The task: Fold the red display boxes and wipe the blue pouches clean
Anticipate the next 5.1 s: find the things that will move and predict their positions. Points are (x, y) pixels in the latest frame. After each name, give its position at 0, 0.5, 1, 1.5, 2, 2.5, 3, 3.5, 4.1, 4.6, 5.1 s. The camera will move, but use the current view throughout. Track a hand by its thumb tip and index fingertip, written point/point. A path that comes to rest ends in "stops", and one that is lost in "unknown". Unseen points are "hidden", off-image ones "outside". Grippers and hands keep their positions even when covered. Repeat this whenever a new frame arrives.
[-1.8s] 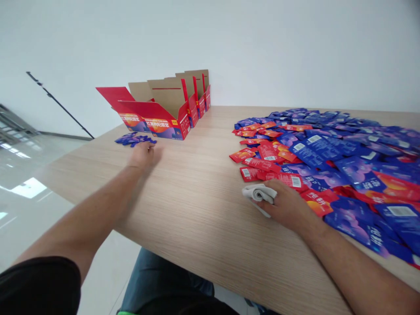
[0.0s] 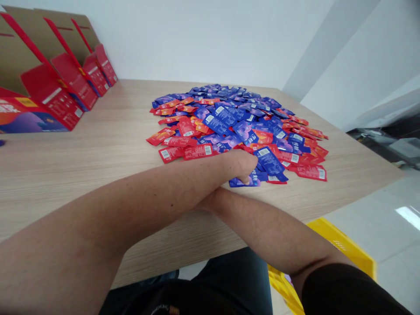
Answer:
rolled white cloth: hidden hidden (162, 199) (184, 177) (182, 160) (171, 183) (176, 170) (167, 191) (166, 194) (170, 181) (171, 177)
blue pouch: (245, 179) (247, 166) (142, 143) (151, 164) (164, 177) (163, 185) (163, 181) (162, 172) stops
left hand: (247, 182)/(250, 165) (251, 156)/(245, 162) (137, 136)/(132, 140) (147, 159)/(144, 161) (159, 168)/(158, 177) (162, 172)/(158, 176) (160, 171)/(156, 173) stops

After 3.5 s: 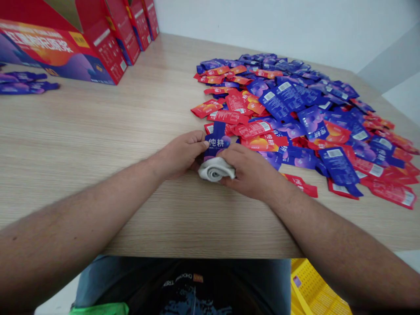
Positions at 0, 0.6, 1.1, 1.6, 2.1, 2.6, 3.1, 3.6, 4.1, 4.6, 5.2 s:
rolled white cloth: (216, 171) (214, 175) (221, 162) (224, 157) (212, 180) (230, 151) (220, 170) (236, 142) (231, 151) (239, 140) (236, 144)
blue pouch: (216, 149) (215, 148) (214, 150) (215, 147) (214, 149) (210, 151) (208, 149) (214, 159) (214, 170) (213, 172) (211, 175)
left hand: (211, 146)/(208, 146) (211, 146)/(207, 146) (212, 145)/(207, 146) (210, 146)/(209, 145) (211, 148)/(209, 146) (207, 142)/(205, 140) (207, 141)/(206, 139) (215, 149)/(209, 150) (219, 155)/(213, 155) (218, 157)/(211, 160) (218, 161)/(213, 164)
right hand: (220, 174)/(217, 165) (218, 176)/(216, 168) (219, 170)/(218, 161) (218, 168)/(219, 158) (217, 181)/(213, 171) (219, 162)/(223, 152) (218, 173)/(218, 164) (222, 154)/(227, 145) (223, 154)/(227, 145) (227, 145)/(229, 138) (225, 148)/(226, 137)

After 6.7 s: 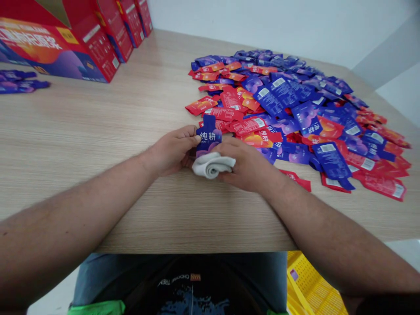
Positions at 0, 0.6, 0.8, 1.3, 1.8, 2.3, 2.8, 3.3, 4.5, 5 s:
rolled white cloth: (213, 166) (230, 141) (236, 133) (205, 184) (228, 146) (227, 143) (243, 129) (229, 140) (218, 154) (208, 177)
blue pouch: (208, 144) (208, 157) (208, 161) (207, 151) (195, 140) (199, 150) (211, 155) (209, 156) (208, 146) (208, 148)
left hand: (205, 141)/(202, 140) (209, 146)/(204, 144) (210, 150)/(206, 150) (207, 144)/(204, 143) (193, 128)/(200, 126) (201, 144)/(202, 137) (209, 146)/(206, 147) (210, 145)/(203, 145) (203, 142)/(199, 140) (205, 144)/(200, 141)
right hand: (213, 171)/(210, 162) (217, 149)/(221, 142) (219, 142)/(223, 134) (208, 182)/(206, 174) (214, 155)/(216, 146) (219, 148)/(219, 140) (229, 135)/(231, 127) (217, 151)/(221, 143) (214, 165)/(213, 157) (214, 175)/(208, 167)

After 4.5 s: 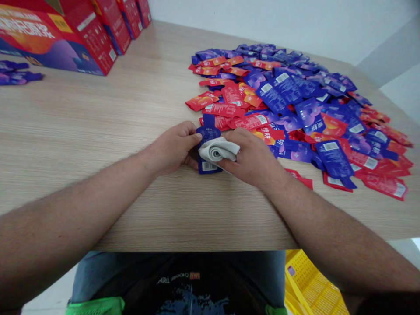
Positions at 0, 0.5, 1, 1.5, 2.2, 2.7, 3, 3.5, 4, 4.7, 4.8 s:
rolled white cloth: (219, 151) (208, 175) (229, 139) (233, 133) (219, 151) (228, 140) (234, 132) (223, 147) (225, 142) (237, 135) (226, 141)
blue pouch: (209, 144) (209, 145) (209, 166) (209, 165) (206, 163) (209, 161) (209, 163) (201, 171) (201, 149) (211, 156) (211, 164)
left hand: (203, 139)/(200, 138) (205, 141)/(200, 138) (211, 152)/(206, 149) (211, 152)/(206, 149) (209, 143)/(202, 141) (211, 148)/(205, 145) (212, 151)/(206, 149) (212, 151)/(207, 150) (203, 138)/(202, 133) (210, 145)/(208, 137) (213, 146)/(208, 145)
right hand: (215, 163)/(213, 154) (214, 173)/(208, 165) (217, 146)/(219, 138) (216, 144)/(219, 138) (213, 162)/(214, 153) (216, 147)/(219, 139) (219, 141)/(222, 132) (215, 152)/(220, 145) (212, 150)/(215, 142) (223, 141)/(229, 132) (217, 149)/(223, 142)

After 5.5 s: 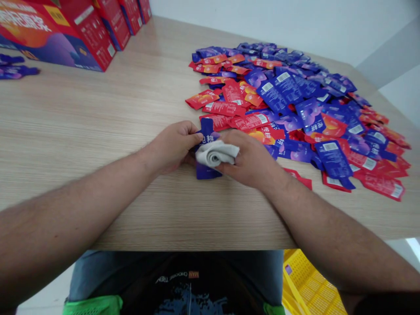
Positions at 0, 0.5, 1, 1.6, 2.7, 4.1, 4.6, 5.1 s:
rolled white cloth: (217, 155) (214, 161) (221, 148) (217, 156) (230, 137) (229, 138) (212, 161) (220, 149)
blue pouch: (208, 150) (208, 145) (203, 164) (202, 169) (207, 151) (206, 161) (208, 151) (208, 154)
left hand: (205, 139)/(202, 137) (205, 138)/(201, 135) (210, 141)/(204, 141) (211, 144)/(206, 145) (203, 141)/(213, 131) (211, 137)/(207, 141) (206, 138)/(201, 138) (206, 137)/(201, 137)
right hand: (212, 165)/(213, 157) (211, 170)/(210, 161) (214, 152)/(218, 142) (212, 158)/(217, 151) (216, 145)/(217, 137) (219, 146)/(225, 140) (213, 168)/(211, 159) (213, 162)/(214, 152)

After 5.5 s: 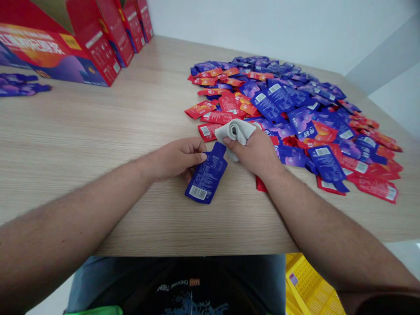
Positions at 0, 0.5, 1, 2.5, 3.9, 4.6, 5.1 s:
rolled white cloth: (235, 134) (225, 150) (219, 157) (188, 198) (212, 162) (209, 165) (207, 167)
blue pouch: (207, 176) (84, 103) (18, 81) hidden hidden hidden hidden
blue pouch: (265, 159) (265, 159) (265, 159) (255, 155) (197, 180) (195, 172) (193, 175)
left hand: (209, 159)/(205, 159) (75, 97)/(75, 103) (46, 95)/(59, 98) (240, 155)/(235, 141) (206, 148)/(205, 156) (205, 147)/(203, 151) (206, 147)/(203, 151)
right hand: (225, 140)/(227, 134) (217, 152)/(219, 147) (214, 159)/(213, 153) (197, 204)/(191, 188) (215, 168)/(210, 158) (212, 171)/(206, 159) (212, 171)/(207, 160)

